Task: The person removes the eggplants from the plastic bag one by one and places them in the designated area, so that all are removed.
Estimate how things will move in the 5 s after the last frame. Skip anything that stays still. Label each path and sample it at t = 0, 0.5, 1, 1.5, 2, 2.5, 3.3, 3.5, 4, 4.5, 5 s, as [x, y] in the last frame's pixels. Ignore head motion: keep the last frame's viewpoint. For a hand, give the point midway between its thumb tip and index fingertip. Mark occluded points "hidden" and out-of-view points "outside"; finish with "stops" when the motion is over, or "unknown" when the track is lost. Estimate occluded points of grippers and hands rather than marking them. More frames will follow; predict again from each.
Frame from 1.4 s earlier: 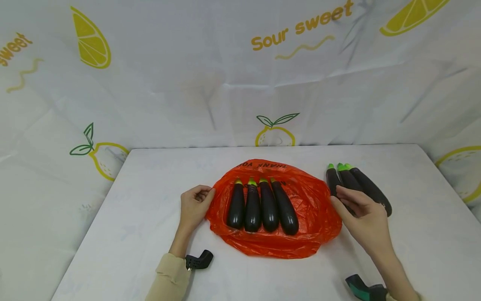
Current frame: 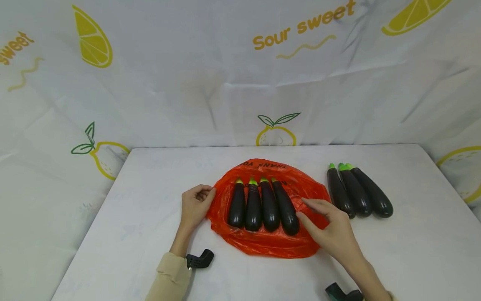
dark purple eggplant with green stem: [286, 207] [286, 207] [287, 207] [289, 206] [292, 206] [293, 207] [297, 210] [299, 210] [306, 209] [313, 208] [324, 202]
right hand: [306, 209] [297, 211] [293, 214] [299, 214] [299, 214] [301, 214] [306, 218] [308, 219] [316, 219] [323, 218] [336, 213]

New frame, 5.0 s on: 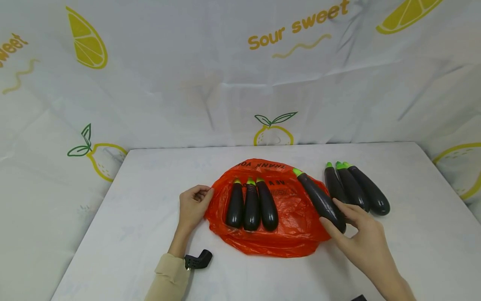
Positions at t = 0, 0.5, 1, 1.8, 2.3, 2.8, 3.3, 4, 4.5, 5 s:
dark purple eggplant with green stem: [321, 201] [341, 191] [358, 187] [387, 180] [388, 180] [384, 181] stops
right hand: [333, 211] [354, 203] [370, 199] [404, 190] [405, 189] [402, 189] [403, 189] [402, 193] [404, 194] [407, 193]

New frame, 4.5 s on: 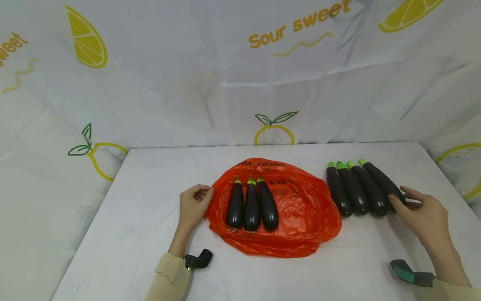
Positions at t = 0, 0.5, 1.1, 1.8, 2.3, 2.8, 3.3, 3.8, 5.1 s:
right hand: [406, 194] [409, 193] [399, 187] [377, 189] [355, 191] [341, 193] [321, 196] [297, 200] [277, 209]

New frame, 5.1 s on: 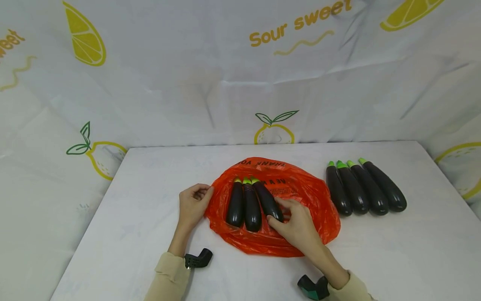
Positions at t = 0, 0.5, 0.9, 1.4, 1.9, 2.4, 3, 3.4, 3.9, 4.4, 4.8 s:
dark purple eggplant with green stem: [268, 201] [278, 202] [278, 203] [278, 203] [278, 204] [279, 204] [280, 203] [286, 202] [295, 200] [310, 194] [324, 189]
right hand: [277, 209] [288, 210] [287, 209] [286, 210] [288, 209] [289, 209] [290, 209] [295, 209] [307, 209] [322, 205] [337, 199]

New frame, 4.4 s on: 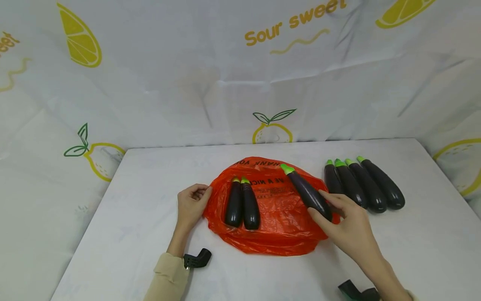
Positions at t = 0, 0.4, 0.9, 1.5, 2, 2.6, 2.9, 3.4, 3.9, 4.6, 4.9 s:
dark purple eggplant with green stem: [308, 193] [322, 188] [341, 180] [365, 174] [385, 170] [406, 171] [405, 170] [398, 172] [396, 174] [395, 174] [387, 166]
right hand: [320, 203] [335, 198] [357, 191] [384, 183] [405, 181] [420, 179] [422, 178] [422, 180] stops

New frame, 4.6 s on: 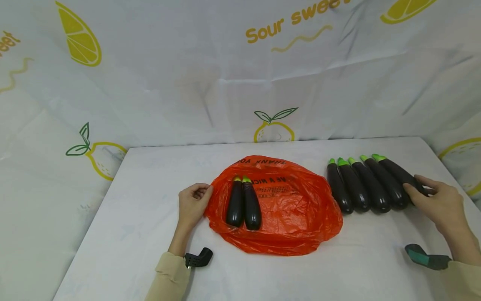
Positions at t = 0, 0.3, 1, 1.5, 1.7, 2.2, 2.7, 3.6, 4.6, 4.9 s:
right hand: [423, 183] [425, 181] [413, 172] [388, 171] [379, 173] [355, 178] [329, 184] [270, 199] [258, 210] [262, 208]

